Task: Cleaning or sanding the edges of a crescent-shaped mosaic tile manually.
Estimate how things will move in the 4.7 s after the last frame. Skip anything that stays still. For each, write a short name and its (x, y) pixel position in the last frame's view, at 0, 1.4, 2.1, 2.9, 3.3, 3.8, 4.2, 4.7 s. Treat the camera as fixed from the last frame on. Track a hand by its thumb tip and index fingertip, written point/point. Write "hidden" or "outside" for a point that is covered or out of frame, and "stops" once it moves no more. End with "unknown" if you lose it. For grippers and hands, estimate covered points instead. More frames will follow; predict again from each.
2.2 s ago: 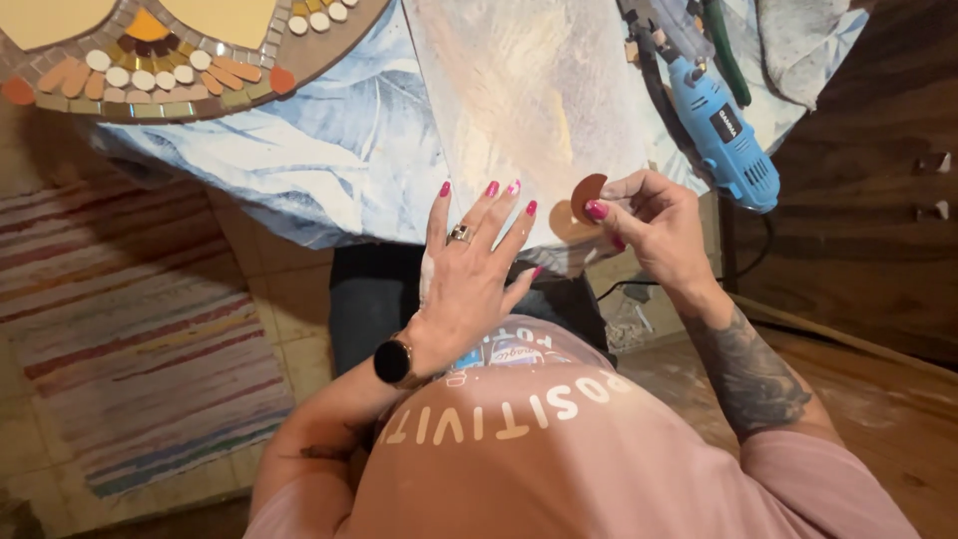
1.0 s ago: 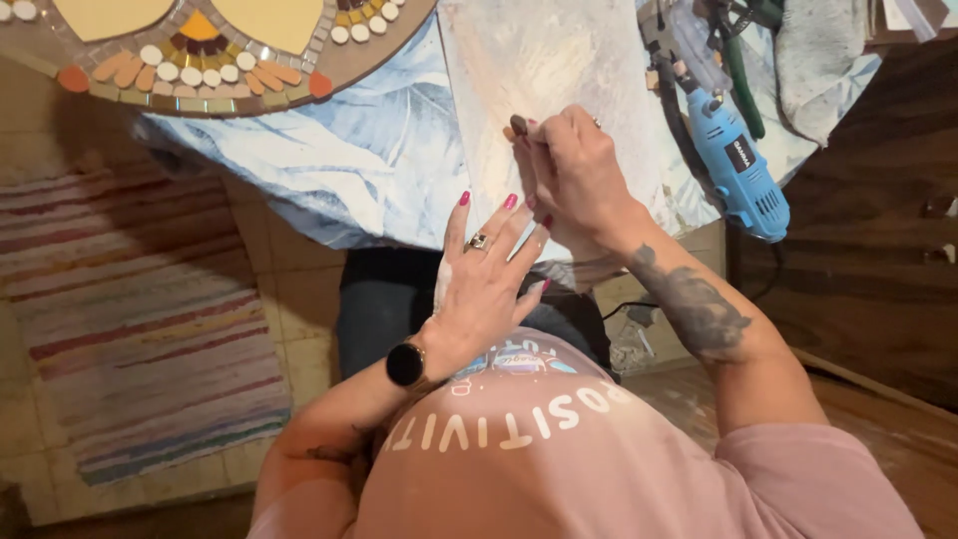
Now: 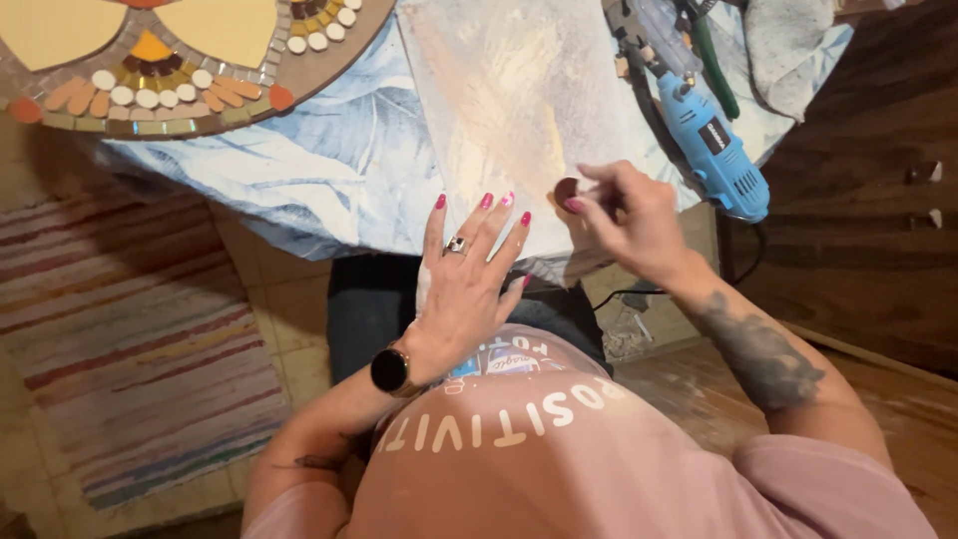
brown crescent-shaped mosaic tile: (567, 193) (513, 148) (615, 204) (494, 117) (577, 204) (575, 205) (615, 214) (587, 200)
right hand: (570, 200)/(578, 165) (513, 149)/(514, 135) (623, 215)/(622, 189) (493, 131)/(493, 106) (589, 215)/(576, 193) (598, 216)/(576, 187) (626, 223)/(619, 197) (602, 209)/(591, 186)

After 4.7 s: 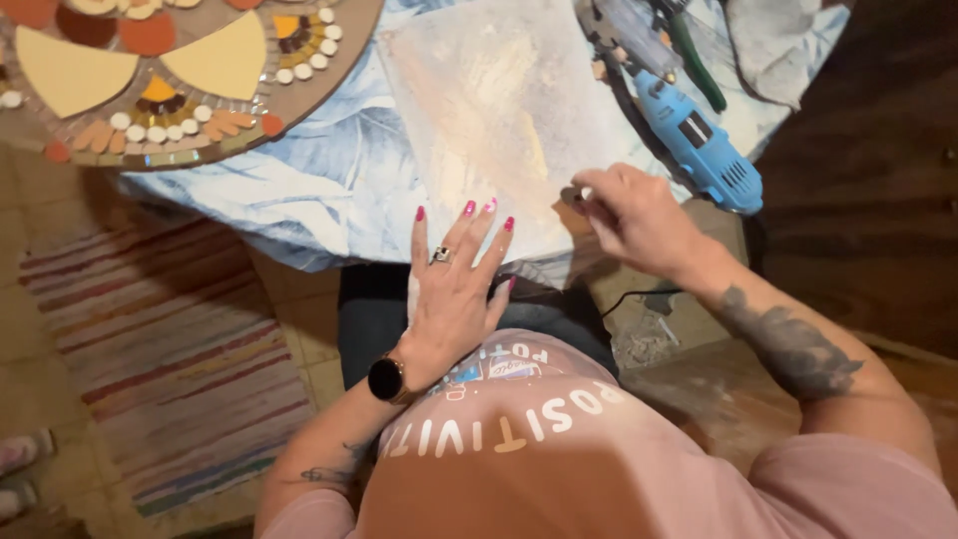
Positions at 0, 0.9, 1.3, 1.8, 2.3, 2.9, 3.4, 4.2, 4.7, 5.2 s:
brown crescent-shaped mosaic tile: (572, 196) (475, 129) (606, 203) (590, 206) (552, 259) (533, 260) (519, 261) (520, 244) (542, 220) (539, 220)
left hand: (510, 278)/(513, 222) (508, 281)/(509, 226) (514, 282)/(513, 221) (509, 279)/(511, 221) (416, 209)/(498, 124) (440, 206)/(518, 161) (411, 199)/(552, 171) (445, 185)/(538, 127) (482, 239)/(456, 201) (553, 276)/(499, 198)
right hand: (588, 204)/(574, 182) (490, 145)/(474, 123) (622, 209)/(609, 182) (597, 218)/(590, 192) (562, 258)/(541, 226) (472, 277)/(451, 155) (575, 136)/(582, 64) (533, 226)/(531, 233) (559, 196)/(554, 220) (556, 209)/(553, 230)

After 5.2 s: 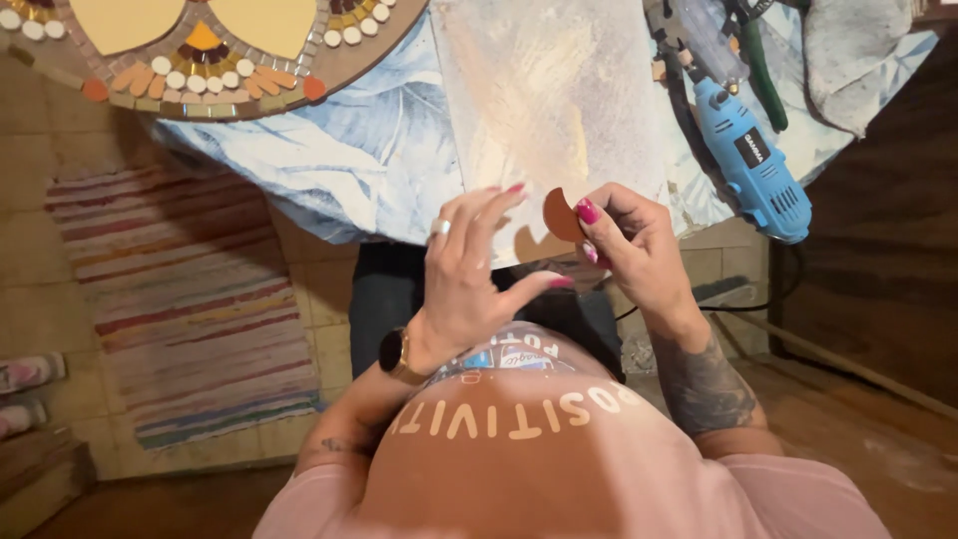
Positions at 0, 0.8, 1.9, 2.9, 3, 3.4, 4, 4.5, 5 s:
brown crescent-shaped mosaic tile: (561, 217) (556, 243) (537, 172) (526, 174) (489, 123) (583, 215) (624, 219) (624, 216) (603, 218)
left hand: (569, 276)/(524, 189) (534, 220)/(570, 185) (525, 280)/(531, 227) (526, 283)/(534, 231) stops
right hand: (580, 208)/(574, 229) (572, 232)/(569, 249) (548, 186)/(551, 171) (538, 186)/(527, 163) (490, 141)/(491, 121) (588, 229)/(585, 213) (661, 220)/(625, 197) (641, 214)/(632, 210) (619, 232)/(620, 203)

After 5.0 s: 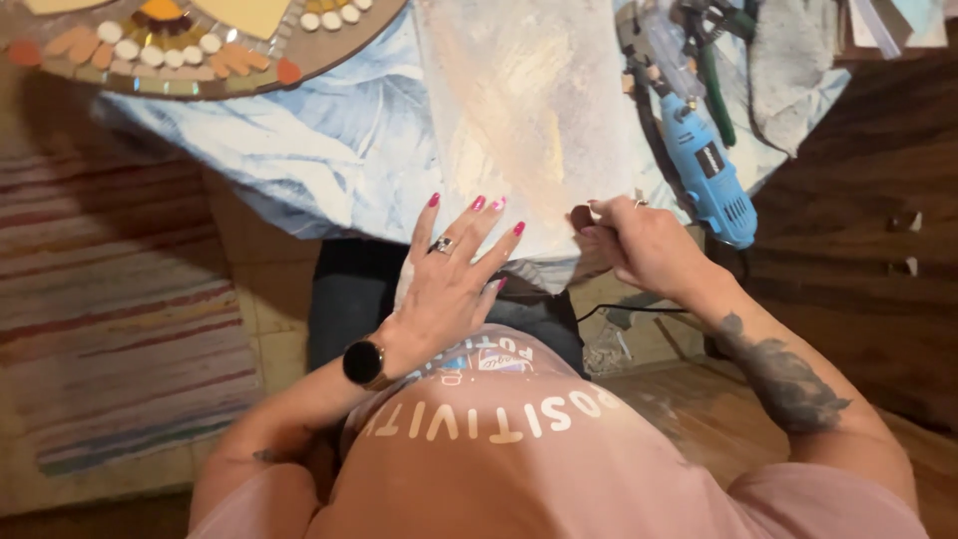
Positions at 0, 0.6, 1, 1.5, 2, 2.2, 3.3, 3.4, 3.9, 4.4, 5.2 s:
brown crescent-shaped mosaic tile: (581, 219) (458, 48) (516, 128) (585, 222) (567, 226) (553, 215) (572, 251) (572, 254) (550, 231) (553, 227) (559, 221)
left hand: (501, 277)/(523, 229) (492, 287)/(512, 233) (497, 283)/(519, 230) (566, 276)/(540, 182) (564, 222)/(580, 150) (593, 253)/(561, 161) (549, 199)/(591, 203) (549, 200)/(589, 207) (444, 215)/(552, 207) (477, 242)/(564, 219) (421, 221)/(559, 189)
right hand: (596, 233)/(597, 205) (460, 71)/(472, 61) (655, 224)/(635, 227) (609, 208)/(591, 215) (580, 200)/(579, 208) (579, 196)/(578, 205) (595, 227)/(598, 197) (597, 230)/(602, 208) (569, 217)/(590, 184) (502, 160)/(518, 88) (623, 169)/(612, 155)

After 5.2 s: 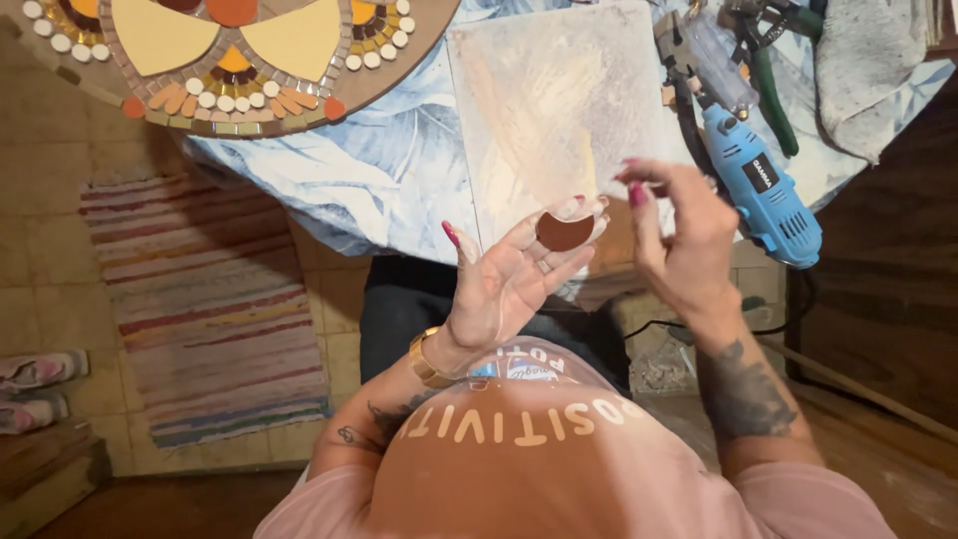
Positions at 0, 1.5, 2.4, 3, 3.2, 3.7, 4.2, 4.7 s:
brown crescent-shaped mosaic tile: (564, 234) (606, 251) (582, 242) (567, 233) (559, 233) (624, 147) (605, 115) (594, 120)
left hand: (431, 236)/(567, 202) (607, 252)/(614, 210) (557, 247)/(552, 235) (468, 215)/(485, 207) (522, 236)/(519, 218) (564, 269)/(560, 213) (568, 291)/(579, 209) (560, 284)/(575, 211)
right hand: (633, 180)/(622, 167) (723, 209)/(726, 190) (587, 235)/(590, 233) (588, 223)/(589, 221) (581, 223)/(581, 219) (631, 136)/(632, 127) (609, 116)/(618, 107) (599, 121)/(608, 110)

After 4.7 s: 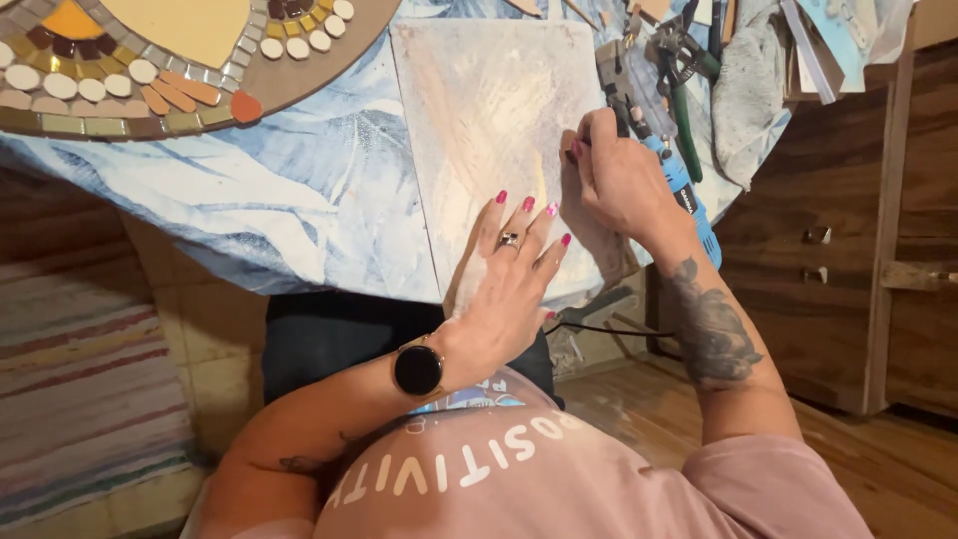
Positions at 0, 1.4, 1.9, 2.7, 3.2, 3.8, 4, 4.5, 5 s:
brown crescent-shaped mosaic tile: (575, 147) (558, 154) (553, 156) (552, 166) (556, 178) (598, 215) (613, 215) (601, 211) (566, 143)
right hand: (581, 149)/(588, 138) (567, 163)/(573, 152) (564, 164)/(571, 149) (561, 169)/(570, 156) (563, 183)/(574, 168) (611, 217)/(610, 201) (625, 204)/(615, 199) (609, 199)/(604, 193) (559, 144)/(575, 136)

